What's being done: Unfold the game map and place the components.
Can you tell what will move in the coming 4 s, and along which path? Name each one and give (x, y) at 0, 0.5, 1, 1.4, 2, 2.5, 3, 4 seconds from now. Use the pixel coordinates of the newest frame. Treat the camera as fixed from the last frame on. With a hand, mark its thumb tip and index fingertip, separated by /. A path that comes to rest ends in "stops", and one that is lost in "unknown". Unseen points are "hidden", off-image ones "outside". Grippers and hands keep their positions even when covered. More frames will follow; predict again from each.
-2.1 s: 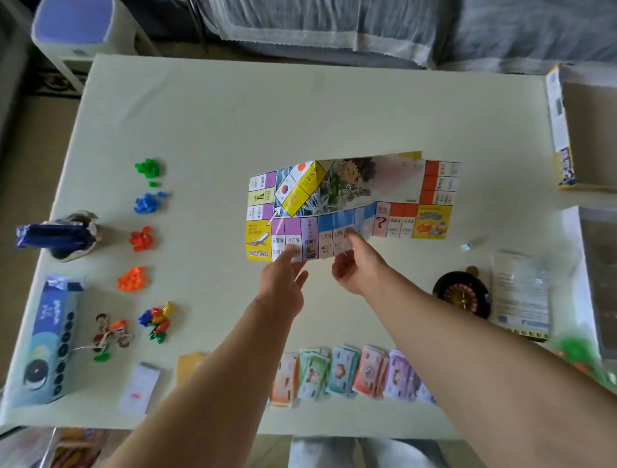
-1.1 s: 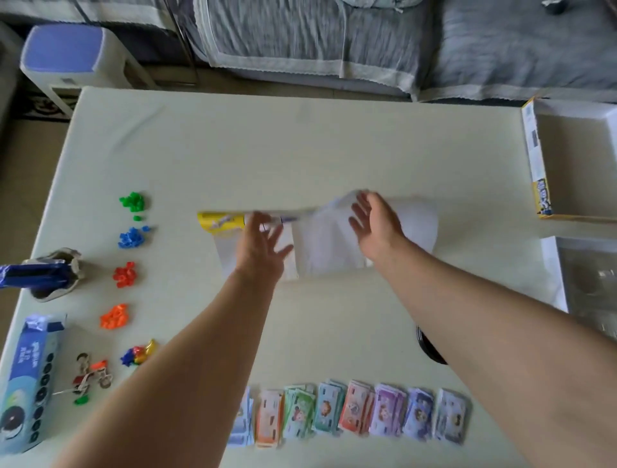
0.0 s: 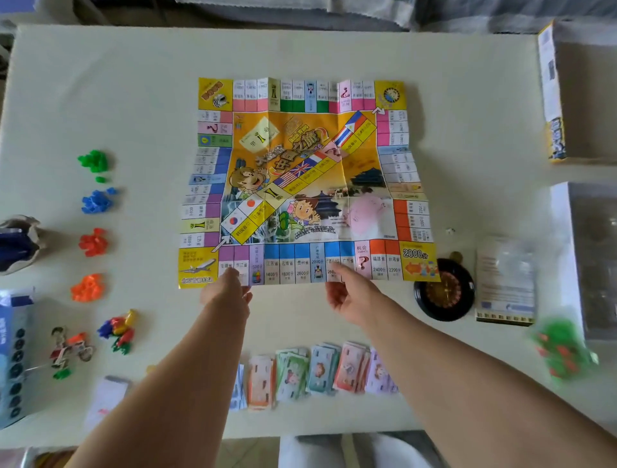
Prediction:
paper game map: (307, 181) (305, 175) (305, 171) (300, 179) (299, 177) (297, 179) (301, 176) (290, 186)
left hand: (237, 270)/(235, 278) (296, 233)/(289, 199) (287, 217)/(277, 204) (284, 181)/(273, 160) (285, 181)/(278, 152) (279, 173)/(272, 146) (306, 201)/(305, 171) (384, 285)/(389, 247)
right hand: (326, 267)/(327, 272) (321, 285)/(321, 300) (329, 233)/(335, 202) (304, 191)/(307, 162) (314, 177)/(324, 154) (313, 178)/(324, 152) (334, 219)/(350, 199) (473, 290)/(471, 282)

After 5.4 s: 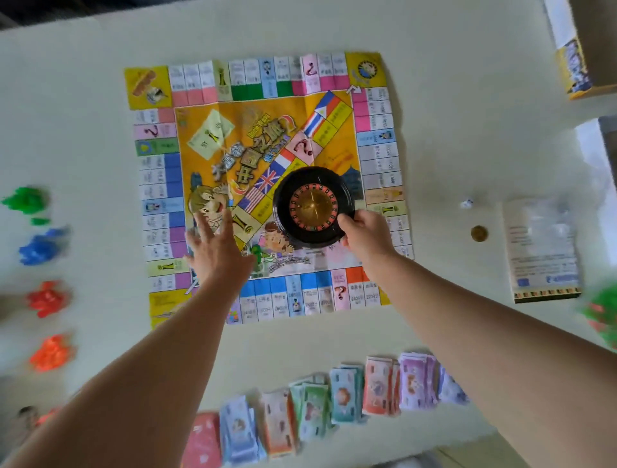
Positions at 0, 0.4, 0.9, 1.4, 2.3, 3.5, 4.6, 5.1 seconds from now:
black roulette wheel: (313, 206) (278, 181) stops
white die: (467, 204) (467, 204) (467, 204) (467, 204) (442, 203) (311, 217) stops
left hand: (252, 256)/(225, 207) (241, 257)/(225, 206) (254, 261)/(227, 208) (290, 277)/(297, 243) (352, 261)/(346, 224) (257, 282)/(259, 245) outside/(123, 431) outside
right hand: (339, 215)/(338, 226) (298, 184)/(302, 198) (307, 204)/(319, 196) (335, 247)/(330, 229) (436, 199)/(438, 194) (297, 275)/(301, 247) (176, 391)/(183, 362) (112, 466)/(108, 440)

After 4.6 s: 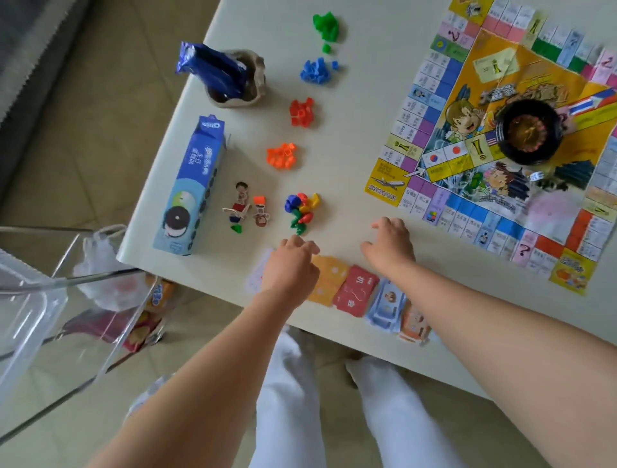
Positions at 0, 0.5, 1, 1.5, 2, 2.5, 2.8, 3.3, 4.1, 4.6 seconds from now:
stack of white cards: (258, 274) (258, 274) (245, 294) (260, 294) (402, 233) (417, 240) (465, 215) (519, 208) (569, 163) (597, 111)
left hand: (305, 260)/(317, 242) (256, 284)/(236, 261) (249, 300)/(253, 297) (253, 291)/(256, 287) (373, 235)/(382, 227) (388, 243)/(389, 235) (466, 202)/(440, 212) (508, 189)/(492, 192) (580, 136)/(547, 153) (588, 99)/(590, 97)
right hand: (368, 240)/(375, 224) (299, 261)/(297, 242) (273, 291)/(273, 272) (272, 288)/(282, 258) (405, 238)/(406, 237) (423, 247)/(419, 238) (456, 225)/(451, 226) (502, 214)/(499, 213) (571, 174)/(581, 174) (594, 130)/(598, 133)

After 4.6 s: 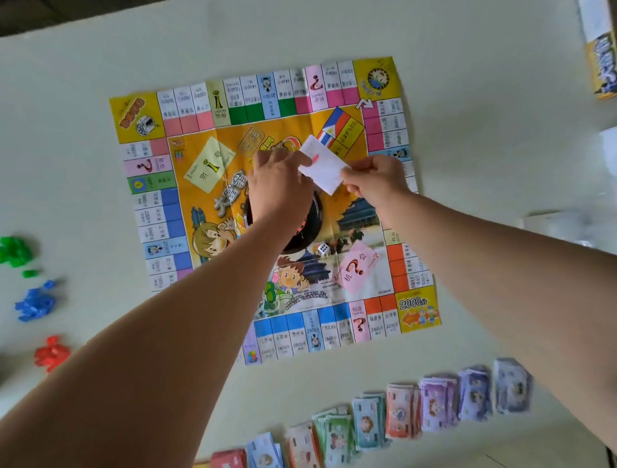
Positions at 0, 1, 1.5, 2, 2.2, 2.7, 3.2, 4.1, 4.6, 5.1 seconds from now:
stack of yellow cards: outside outside outside outside outside outside (226, 442) (247, 405) (277, 382) (306, 362)
left hand: (300, 169)/(306, 155) (262, 241)/(270, 224) outside/(181, 457) outside outside outside (217, 429)/(219, 410) (240, 399)/(243, 388) (257, 350)/(273, 352) (281, 327)/(291, 333)
right hand: (341, 173)/(348, 170) (309, 231)/(295, 224) (213, 453)/(202, 457) outside/(187, 466) outside outside (251, 412)/(248, 411) (277, 375)/(268, 373) (302, 350)/(297, 353) (312, 340)/(310, 334)

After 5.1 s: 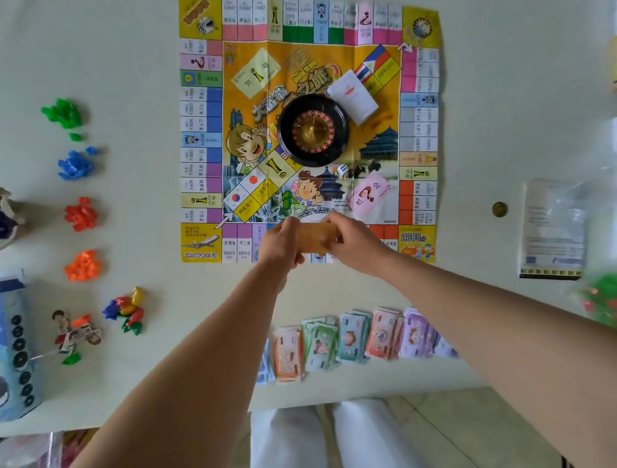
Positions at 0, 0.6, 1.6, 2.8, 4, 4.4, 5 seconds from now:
stack of yellow cards: (316, 237) (267, 143) (252, 69) (255, 74) stops
stack of red cards: (215, 354) (215, 354) (215, 354) (216, 362) (200, 349) (207, 335) (233, 291)
left hand: (295, 219)/(302, 230) (246, 136)/(260, 153) (256, 107)/(256, 85) (180, 409)/(164, 418) (180, 370)/(182, 356) (190, 354)/(194, 343) (221, 308)/(219, 304)
right hand: (320, 238)/(319, 233) (286, 139)/(292, 135) (277, 87)/(263, 74) (226, 355)/(208, 328) (207, 349)/(200, 349) (211, 337)/(205, 334) (241, 289)/(238, 288)

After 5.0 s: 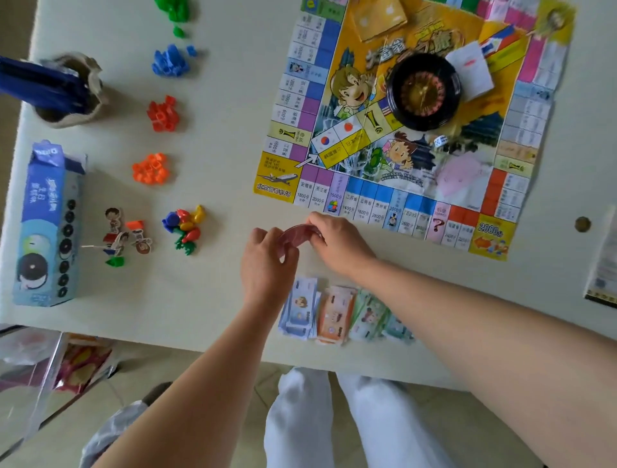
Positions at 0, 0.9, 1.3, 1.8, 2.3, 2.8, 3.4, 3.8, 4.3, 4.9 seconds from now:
stack of red cards: (298, 234) (459, 171) (458, 170) (467, 165) (463, 171) (463, 171) (463, 171) (463, 171) (463, 171) hidden
character standee with green base: (114, 251) (114, 251) (114, 251) (114, 251) (114, 251) (114, 251) (114, 251) (114, 253) (114, 257) (103, 284)
character standee with red base: (113, 223) (113, 223) (113, 223) (113, 223) (113, 223) (113, 223) (113, 223) (113, 223) (118, 232) (110, 236)
left hand: (289, 246)/(286, 243) (440, 197)/(455, 174) (437, 202)/(458, 180) (389, 210)/(402, 204) (269, 313)/(276, 298) (255, 324)/(262, 304) (120, 277)/(80, 260) (123, 247)/(109, 217) (112, 259)/(109, 244) (104, 283)/(99, 275)
right hand: (312, 233)/(308, 232) (480, 165)/(482, 163) (469, 204)/(463, 172) (450, 196)/(447, 177) (317, 309)/(307, 280) (300, 301)/(298, 281) (149, 245)/(128, 224) (145, 232)/(129, 214) (147, 232)/(128, 225) (110, 229)/(101, 217)

